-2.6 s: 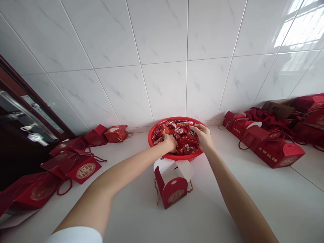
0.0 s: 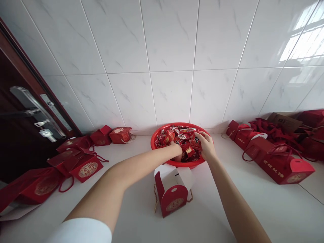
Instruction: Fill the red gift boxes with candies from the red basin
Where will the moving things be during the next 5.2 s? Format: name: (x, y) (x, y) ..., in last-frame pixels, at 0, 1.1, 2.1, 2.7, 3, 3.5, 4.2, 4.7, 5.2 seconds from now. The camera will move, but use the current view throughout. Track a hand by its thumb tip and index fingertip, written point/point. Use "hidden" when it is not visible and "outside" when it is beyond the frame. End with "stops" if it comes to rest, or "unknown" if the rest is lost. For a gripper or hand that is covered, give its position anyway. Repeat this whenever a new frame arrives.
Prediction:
handful of red-wrapped candies: (197, 142) (195, 141) (191, 141) (188, 142) (185, 142) (184, 143) (191, 142) stops
right hand: (193, 132)/(195, 133) (192, 133)/(193, 135) (187, 132)/(188, 134) (183, 134)/(183, 137) (178, 143)/(179, 137) (180, 137)/(181, 135) (185, 135)/(188, 134) (187, 135)/(189, 135) (188, 134)/(189, 134)

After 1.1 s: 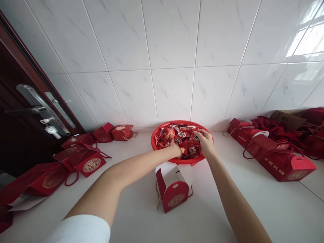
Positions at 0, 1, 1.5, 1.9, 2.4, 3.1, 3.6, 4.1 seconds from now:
handful of red-wrapped candies: (196, 138) (191, 138) (189, 139) (186, 139) (185, 140) (191, 139) stops
left hand: (189, 154)/(186, 150) (177, 139)/(177, 140) (171, 125)/(171, 136) (175, 131)/(174, 135) (180, 142)/(180, 139) (175, 146)/(173, 143) (176, 132)/(179, 131) (175, 147)/(179, 147)
right hand: (192, 130)/(194, 132) (188, 129)/(189, 132) (184, 131)/(184, 135) (179, 140)/(180, 134) (181, 134)/(182, 132) (186, 132)/(189, 131) (188, 132)/(190, 132) (189, 131)/(190, 131)

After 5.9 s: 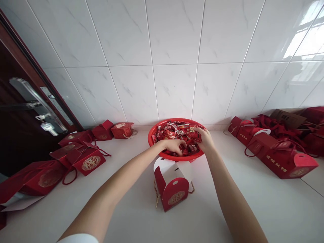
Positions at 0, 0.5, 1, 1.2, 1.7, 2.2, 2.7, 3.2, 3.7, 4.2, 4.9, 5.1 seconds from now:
right hand: (192, 128)/(195, 129) (191, 128)/(193, 128) (189, 129)/(191, 128) (189, 129)/(191, 129) (187, 129)/(189, 129) (189, 129)/(190, 128) (193, 126)/(195, 126) (194, 126)/(195, 126) (195, 126)/(196, 126) (196, 126)/(197, 126) (192, 131)/(192, 126) (187, 138)/(186, 131)

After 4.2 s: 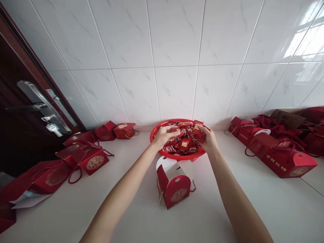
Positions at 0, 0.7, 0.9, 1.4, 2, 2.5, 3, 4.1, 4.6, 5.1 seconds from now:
red gift box with tan rope handles: (174, 184) (176, 185) (176, 186) (176, 186) (178, 184) (179, 184) (182, 183) (180, 192) (176, 193) (177, 191)
handful of red-wrapped candies: (199, 133) (199, 135) (194, 138) (182, 149) (183, 163) (184, 153) (177, 162) (174, 189) (170, 187) (174, 185)
left hand: (182, 132)/(180, 128) (173, 166)/(174, 163) (165, 175)/(165, 166) (156, 193)/(167, 169) (160, 188)/(174, 167) (159, 186)/(174, 163) (163, 184)/(174, 173) unknown
right hand: (197, 126)/(198, 127) (193, 132)/(193, 127) (188, 138)/(188, 131) (176, 155)/(178, 159) (181, 172)/(176, 169) (178, 159)/(179, 154) (178, 158)/(176, 160) (182, 181)/(180, 192) (171, 206)/(172, 195) (191, 190)/(204, 195)

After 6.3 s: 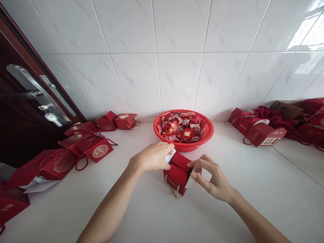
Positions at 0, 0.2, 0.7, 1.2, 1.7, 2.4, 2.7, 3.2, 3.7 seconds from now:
red gift box with tan rope handles: (179, 173) (179, 174) (179, 174) (182, 175) (186, 175) (194, 175) (195, 175) (194, 171) (209, 168)
left hand: (168, 167)/(168, 158) (171, 167)/(180, 154) (182, 155)/(175, 166) (184, 175)/(185, 163) (185, 174)/(182, 166) (190, 174)/(192, 161) (188, 172)/(188, 150) (207, 146)/(205, 134) (212, 165)/(202, 136)
right hand: (191, 173)/(193, 175) (191, 172)/(194, 176) (191, 164)/(194, 159) (196, 162)/(192, 162) (201, 165)/(197, 163) (202, 163)/(195, 157) (198, 164)/(193, 158) (196, 150)/(197, 153) (205, 142)/(210, 150)

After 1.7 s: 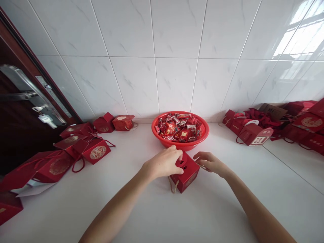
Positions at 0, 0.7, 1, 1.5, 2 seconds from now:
red gift box with tan rope handles: (184, 173) (191, 172) (192, 173) (191, 167) (204, 165)
left hand: (182, 172)/(179, 164) (188, 171)/(189, 160) (186, 169)/(185, 149) (203, 143)/(201, 133) (208, 162)/(198, 136)
right hand: (197, 163)/(193, 162) (198, 160)/(192, 155) (195, 162)/(190, 156) (193, 147)/(194, 151) (201, 141)/(206, 148)

